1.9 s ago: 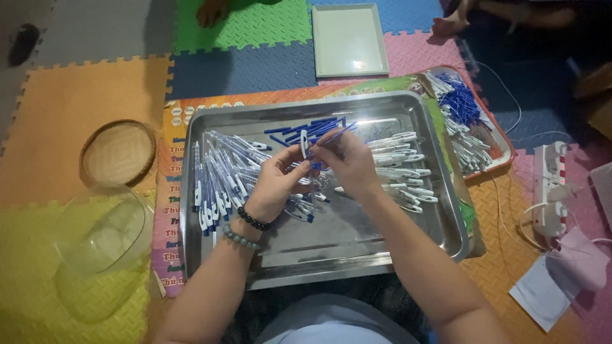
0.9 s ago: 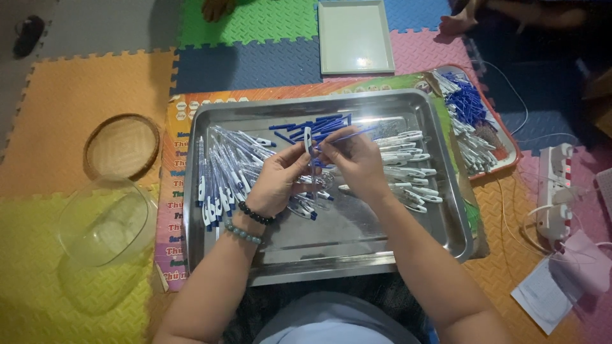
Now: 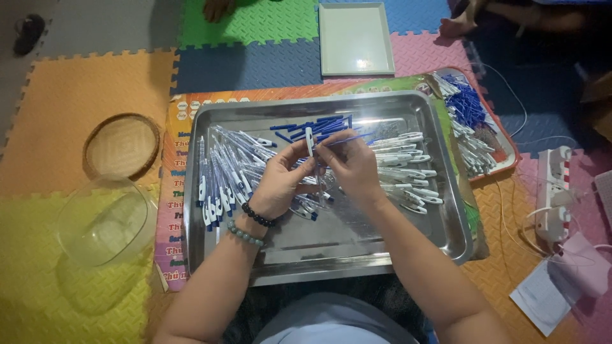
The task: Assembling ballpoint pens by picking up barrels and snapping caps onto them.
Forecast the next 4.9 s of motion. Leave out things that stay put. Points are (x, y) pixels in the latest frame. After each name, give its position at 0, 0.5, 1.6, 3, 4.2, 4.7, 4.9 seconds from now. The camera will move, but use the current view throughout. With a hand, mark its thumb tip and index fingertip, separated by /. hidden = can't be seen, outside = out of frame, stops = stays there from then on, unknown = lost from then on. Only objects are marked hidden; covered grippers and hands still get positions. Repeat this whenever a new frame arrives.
thin blue rod: (342, 140) (344, 145) (353, 134) (346, 131) (354, 134) (420, 106) (427, 105)
clear pen with white clip: (315, 161) (315, 162) (325, 182) (292, 179) (289, 170) (305, 185) hidden
left hand: (316, 160)/(316, 142) (317, 160)/(315, 142) (326, 180)/(333, 159) (302, 159)/(311, 155) (300, 154)/(308, 151) (311, 169)/(319, 162) (327, 196)/(337, 165)
right hand: (321, 148)/(326, 143) (319, 151)/(324, 147) (336, 134)/(335, 143) (349, 122)/(338, 134) (340, 132)/(337, 142) (397, 109)/(394, 116) (395, 109)/(392, 116)

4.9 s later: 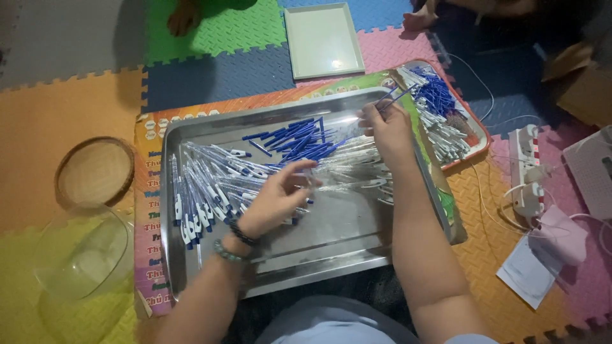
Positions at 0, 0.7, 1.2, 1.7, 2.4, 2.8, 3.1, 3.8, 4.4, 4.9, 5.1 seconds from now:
thin blue rod: (397, 98) (348, 108) (373, 98) (360, 102) (318, 138) (318, 139) (319, 139) (334, 131) (331, 136) (337, 135) (340, 136)
clear pen with white clip: hidden hidden hidden (278, 144) (290, 165) (292, 166) (293, 167) (298, 174) (309, 191) stops
left hand: (308, 197)/(316, 165) (328, 207)/(346, 196) (311, 172)/(314, 171) (272, 151)/(280, 140) (295, 166)/(288, 143) (298, 168)/(291, 145) (297, 168)/(290, 145) (301, 173)/(297, 150) (309, 191)/(312, 167) stops
right hand: (367, 105)/(365, 112) (333, 118)/(326, 105) (351, 106)/(351, 107) (339, 120)/(340, 120) (297, 151)/(303, 143) (295, 154)/(301, 149) (293, 153)/(301, 149) (316, 142)/(314, 133) (309, 138)/(309, 146) (309, 141)/(310, 143) (308, 143)/(309, 145)

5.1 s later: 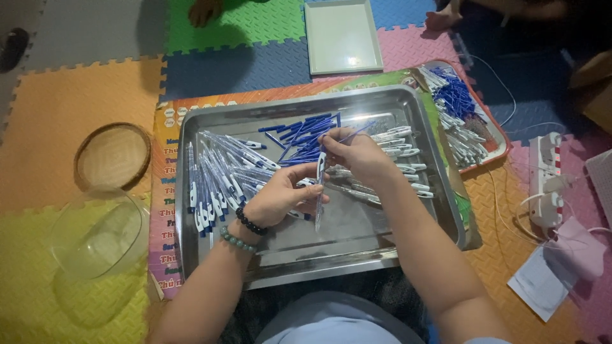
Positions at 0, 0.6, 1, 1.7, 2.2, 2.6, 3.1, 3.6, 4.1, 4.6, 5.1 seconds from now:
thin blue rod: (354, 134) (352, 137) (353, 137) (351, 131) (336, 150) (331, 134) (357, 135) (411, 114) (413, 113) (387, 117) (348, 136)
clear pen with white clip: (319, 189) (318, 190) (318, 189) (309, 190) (298, 179) (300, 187) (300, 187) hidden hidden hidden hidden
left hand: (320, 189)/(324, 167) (320, 190)/(323, 167) (318, 188)/(321, 167) (312, 185)/(316, 166) (297, 164)/(308, 167) (299, 169)/(313, 163) (302, 171)/(313, 161) (344, 203)/(362, 188) (357, 187)/(362, 184) (348, 182)/(355, 183) (287, 181)/(290, 180)
right hand: (321, 139)/(322, 142) (321, 140)/(323, 144) (320, 143)/(324, 147) (323, 132)/(332, 116) (313, 150)/(307, 153) (335, 122)/(330, 135) (335, 129)/(334, 135) (395, 108)/(392, 113) (391, 110)/(393, 115) (360, 122)/(365, 124) (330, 148)/(332, 141)

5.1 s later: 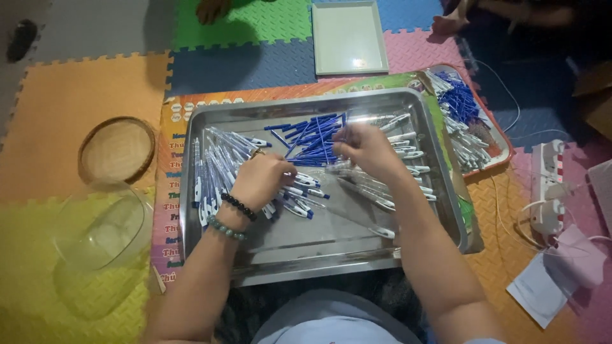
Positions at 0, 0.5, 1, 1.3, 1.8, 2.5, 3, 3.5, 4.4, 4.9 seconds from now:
thin blue rod: (352, 136) (361, 199) (369, 178) (370, 98) (369, 131) (320, 128) (321, 134) (326, 137) (325, 142) (335, 148)
clear pen with white clip: hidden hidden (288, 159) (300, 147) (289, 152) (297, 165) (301, 164) stops
left hand: (290, 179)/(293, 178) (283, 173)/(288, 169) (285, 166)/(290, 160) (301, 146)/(300, 131) (291, 152)/(289, 136) (297, 161)/(299, 143) (301, 162)/(301, 146) stops
right hand: (333, 147)/(335, 140) (385, 218)/(381, 207) (387, 196)/(388, 190) (354, 124)/(359, 124) (386, 134)/(380, 127) (312, 140)/(314, 134) (308, 144)/(311, 137) (302, 153)/(308, 149) stops

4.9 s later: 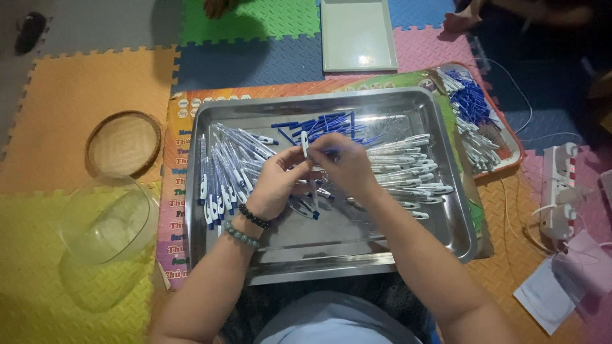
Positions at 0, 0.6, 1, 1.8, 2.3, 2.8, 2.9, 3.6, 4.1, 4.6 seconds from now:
thin blue rod: (344, 148) (342, 132) (333, 131) (341, 133) (351, 127) (323, 142) (317, 143) (339, 137) (333, 142) (350, 129)
clear pen with white clip: (310, 167) (308, 170) (312, 174) (321, 191) (319, 202) (315, 190) (314, 190) (309, 187) (293, 172) (288, 178)
left hand: (313, 163)/(311, 149) (312, 168)/(312, 151) (315, 172)/(316, 156) (324, 190)/(330, 170) (321, 198)/(329, 158) (318, 186)/(319, 145) (316, 185)/(315, 146) (311, 171)/(314, 155) (302, 157)/(310, 154) (298, 157)/(306, 151)
right hand: (312, 155)/(315, 150) (326, 137)/(333, 125) (324, 131)/(325, 138) (348, 116)/(336, 121) (342, 122)/(338, 122) (324, 138)/(318, 146) (315, 146)/(310, 152) (335, 133)/(333, 140) (332, 136)/(331, 143) (343, 128)/(339, 132)

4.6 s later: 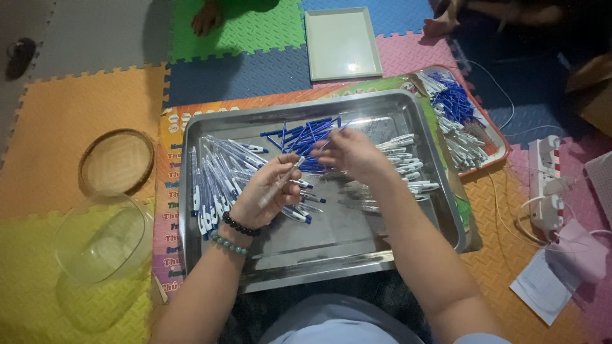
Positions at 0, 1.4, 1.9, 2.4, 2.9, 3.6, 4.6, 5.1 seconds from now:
thin blue rod: (339, 132) (392, 97) (378, 100) (346, 120) (328, 134) stops
left hand: (289, 162)/(297, 155) (339, 188)/(349, 190) (290, 181)/(302, 176) (306, 154)/(304, 138) (307, 159)/(307, 138) (305, 160)/(309, 139) stops
right hand: (333, 131)/(329, 135) (377, 104)/(375, 108) (360, 109)/(355, 115) (325, 134)/(328, 131) (311, 144)/(317, 138) stops

